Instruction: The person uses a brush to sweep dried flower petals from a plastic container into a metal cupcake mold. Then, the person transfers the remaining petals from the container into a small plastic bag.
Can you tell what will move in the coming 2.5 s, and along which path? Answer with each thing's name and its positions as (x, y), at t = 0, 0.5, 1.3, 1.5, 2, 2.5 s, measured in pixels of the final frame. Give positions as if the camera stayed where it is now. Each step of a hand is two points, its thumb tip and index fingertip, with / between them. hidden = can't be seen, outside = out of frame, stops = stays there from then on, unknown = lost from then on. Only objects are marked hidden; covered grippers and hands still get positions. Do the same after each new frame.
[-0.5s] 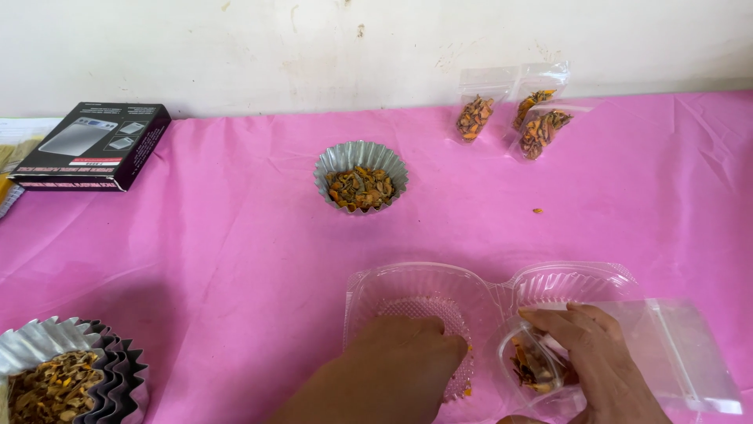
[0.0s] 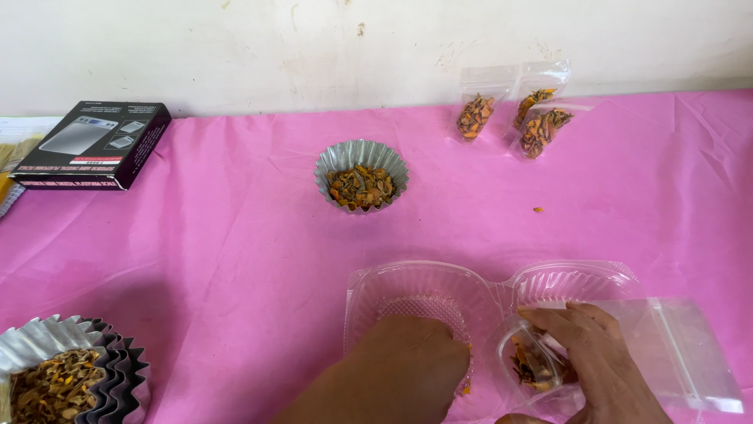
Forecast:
left hand: (436, 394)/(439, 390) (497, 376)/(483, 367) (459, 401)/(469, 394) (466, 403)/(466, 388) (459, 404)/(460, 394) (441, 360)/(428, 358)
right hand: (506, 410)/(524, 312) (508, 423)/(529, 313) (523, 408)/(537, 307) (513, 417)/(538, 305) (510, 415)/(536, 306) (517, 415)/(531, 308)

